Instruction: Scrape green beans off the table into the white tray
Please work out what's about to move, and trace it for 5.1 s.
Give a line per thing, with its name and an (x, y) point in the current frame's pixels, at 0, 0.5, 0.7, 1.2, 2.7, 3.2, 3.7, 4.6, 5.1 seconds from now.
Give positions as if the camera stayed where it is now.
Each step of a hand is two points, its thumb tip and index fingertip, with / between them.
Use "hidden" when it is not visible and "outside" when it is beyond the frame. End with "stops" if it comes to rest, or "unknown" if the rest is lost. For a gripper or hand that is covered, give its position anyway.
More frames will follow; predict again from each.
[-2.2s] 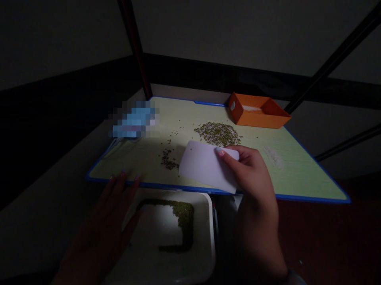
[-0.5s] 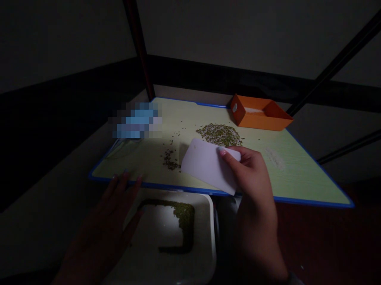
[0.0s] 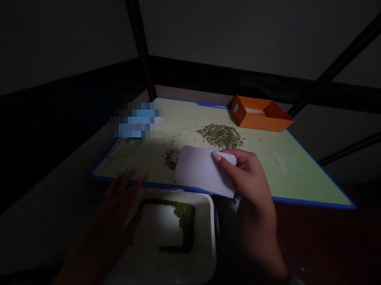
white plastic card: (205, 170) (196, 175) (210, 168) (213, 166) (211, 166) (212, 165) (211, 166) (211, 164) (208, 162)
right hand: (213, 155)/(215, 166) (202, 160)/(204, 172) (217, 154)/(217, 165) (221, 151)/(219, 160) (218, 151)/(220, 164) (219, 149)/(219, 163) (218, 150)/(219, 163) (219, 149)/(219, 160) (215, 148)/(215, 159)

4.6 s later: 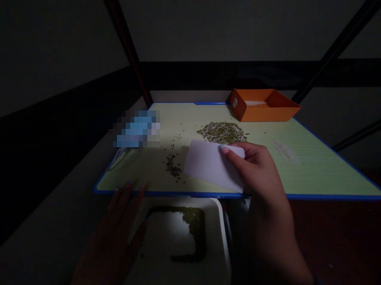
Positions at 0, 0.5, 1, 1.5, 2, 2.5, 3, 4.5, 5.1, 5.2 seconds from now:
white plastic card: (214, 165) (210, 165) (210, 165) (210, 168) (208, 169) (204, 170) (191, 173) (208, 173) (226, 168) (233, 165)
left hand: (143, 221)/(140, 192) (144, 222)/(141, 193) (145, 221)/(141, 193) (144, 221)/(142, 192) (144, 222)/(141, 193) (144, 222)/(141, 193) (143, 221)/(140, 192) (140, 218)/(131, 190) stops
right hand: (221, 149)/(223, 161) (216, 148)/(217, 160) (216, 150)/(218, 160) (217, 151)/(219, 163) (214, 153)/(218, 165) (210, 155)/(213, 165) (198, 159)/(202, 170) (215, 165)/(210, 180) (235, 156)/(230, 171) (239, 153)/(235, 167)

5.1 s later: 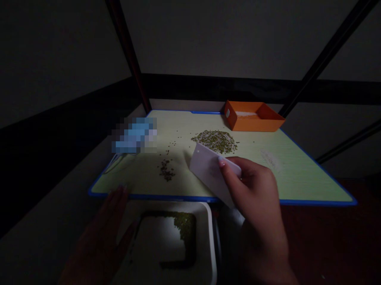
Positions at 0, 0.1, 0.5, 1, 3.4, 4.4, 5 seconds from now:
white plastic card: (214, 173) (220, 171) (211, 173) (206, 177) (167, 197) (211, 177) (202, 181)
right hand: (222, 163)/(218, 176) (226, 160)/(222, 173) (216, 161)/(214, 176) (211, 166)/(210, 182) (172, 219)/(163, 206) (216, 171)/(212, 183) (207, 173)/(208, 191)

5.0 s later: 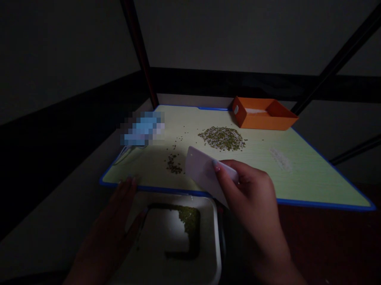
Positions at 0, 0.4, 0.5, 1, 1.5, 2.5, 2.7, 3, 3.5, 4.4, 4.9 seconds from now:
white plastic card: (210, 175) (202, 176) (200, 177) (206, 176) (204, 174) (198, 175) (197, 175) (195, 176) (191, 178) (207, 172) (211, 167)
right hand: (215, 168)/(216, 186) (209, 172)/(203, 182) (209, 172)/(202, 182) (213, 171)/(208, 185) (211, 168)/(206, 182) (206, 170)/(200, 181) (204, 170)/(200, 181) (202, 170)/(200, 182) (198, 169)/(202, 181) (214, 158)/(210, 168) (219, 152)/(217, 162)

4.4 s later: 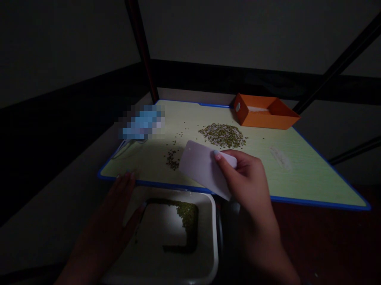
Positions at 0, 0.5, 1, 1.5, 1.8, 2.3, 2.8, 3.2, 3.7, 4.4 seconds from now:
right hand: (214, 154)/(211, 164) (220, 149)/(218, 158) (220, 148)/(218, 156) (217, 149)/(216, 159) (215, 151)/(213, 159) (214, 151)/(212, 159) (213, 152)/(210, 161) (212, 153)/(210, 162) (215, 152)/(214, 160) (212, 153)/(210, 163)

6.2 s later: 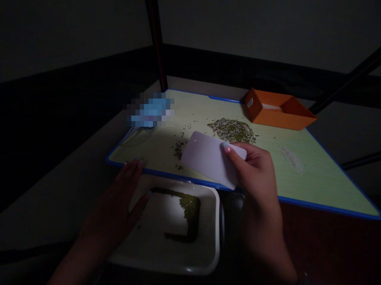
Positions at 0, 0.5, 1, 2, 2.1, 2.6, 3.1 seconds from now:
white plastic card: (213, 159) (212, 161) (205, 160) (200, 173) (173, 180) (181, 175) (194, 174)
right hand: (223, 146)/(219, 155) (221, 149)/(219, 158) (214, 148)/(212, 156) (210, 182)/(196, 181) (191, 194)/(177, 191) (193, 196)/(180, 187) (206, 193)/(192, 183)

